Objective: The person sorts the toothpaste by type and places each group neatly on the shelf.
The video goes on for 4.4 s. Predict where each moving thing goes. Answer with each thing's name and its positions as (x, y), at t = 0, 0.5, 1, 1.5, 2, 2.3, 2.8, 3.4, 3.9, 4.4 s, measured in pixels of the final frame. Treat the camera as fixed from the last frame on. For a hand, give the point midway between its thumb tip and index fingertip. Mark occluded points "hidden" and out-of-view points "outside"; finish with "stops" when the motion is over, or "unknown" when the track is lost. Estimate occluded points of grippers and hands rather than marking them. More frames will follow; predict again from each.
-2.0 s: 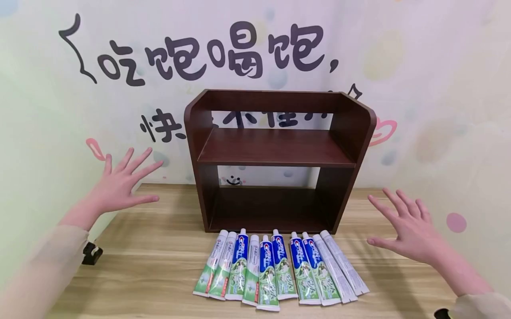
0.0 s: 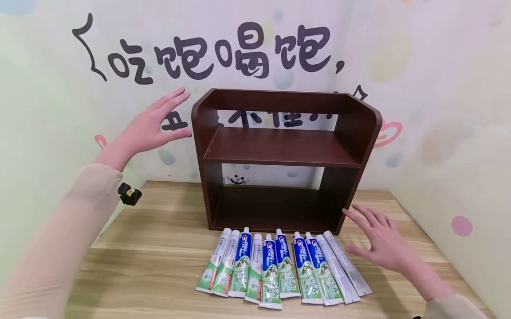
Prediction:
white and green toothpaste tube: (347, 263) (347, 263) (347, 263) (347, 263) (347, 263) (348, 262) (349, 261) (350, 261) (356, 261) (358, 261)
left hand: (190, 113) (202, 107) (203, 113) stops
right hand: (343, 229) (340, 233) (335, 239) (334, 247) (335, 252) (336, 252) (337, 252) (338, 252) (344, 250) (346, 252)

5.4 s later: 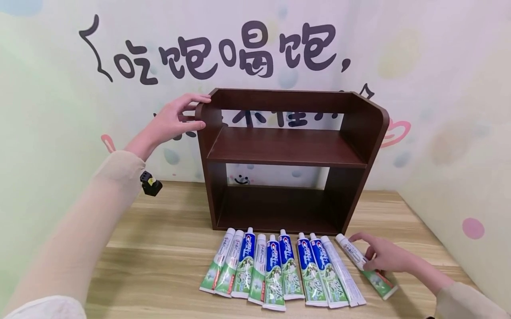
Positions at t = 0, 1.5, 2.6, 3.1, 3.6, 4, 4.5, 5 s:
white and green toothpaste tube: (366, 265) (322, 229) (285, 162) (276, 142) (261, 127) (253, 122) (241, 122) (228, 126)
right hand: (354, 254) (314, 217) (283, 151) (276, 132) (262, 119) (257, 114) (246, 114) (233, 119)

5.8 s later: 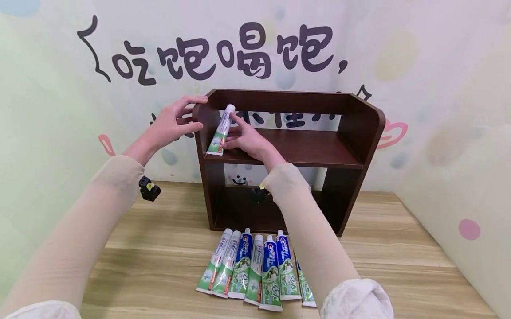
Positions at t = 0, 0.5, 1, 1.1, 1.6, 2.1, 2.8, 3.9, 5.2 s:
right hand: (225, 128) (222, 134) (220, 137) (220, 138) (221, 139) (221, 139) (222, 134) (258, 146) (310, 201)

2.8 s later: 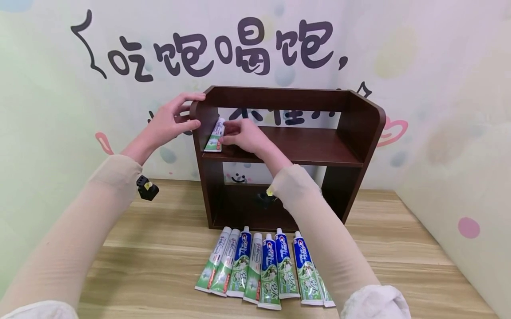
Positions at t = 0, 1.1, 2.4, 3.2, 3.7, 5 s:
right hand: (220, 132) (257, 144) (309, 199) (321, 215) (324, 228) (327, 255)

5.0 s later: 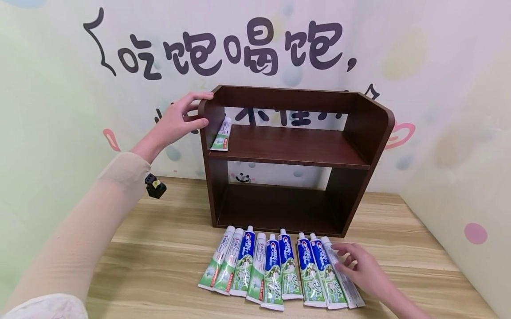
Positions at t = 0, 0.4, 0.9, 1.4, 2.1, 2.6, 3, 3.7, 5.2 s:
white and green toothpaste tube: (343, 271) (343, 271) (344, 271) (345, 271) (350, 269) (355, 270) (355, 270) (351, 268) (326, 221)
right hand: (331, 256) (329, 260) (330, 263) (330, 263) (342, 258) (345, 258) (343, 257) (341, 254) (319, 206)

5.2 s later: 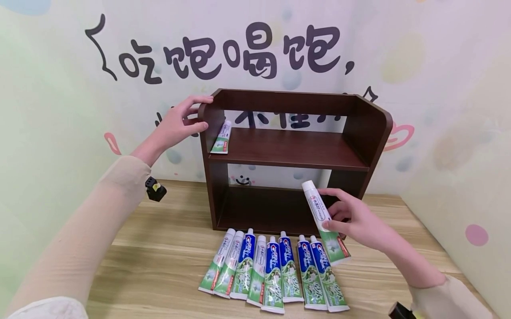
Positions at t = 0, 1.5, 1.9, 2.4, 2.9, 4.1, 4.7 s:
white and green toothpaste tube: (325, 222) (281, 151) (272, 138) (264, 126) (256, 124) (254, 131) (252, 135)
right hand: (318, 208) (280, 138) (273, 125) (266, 114) (259, 112) (251, 124) (252, 128)

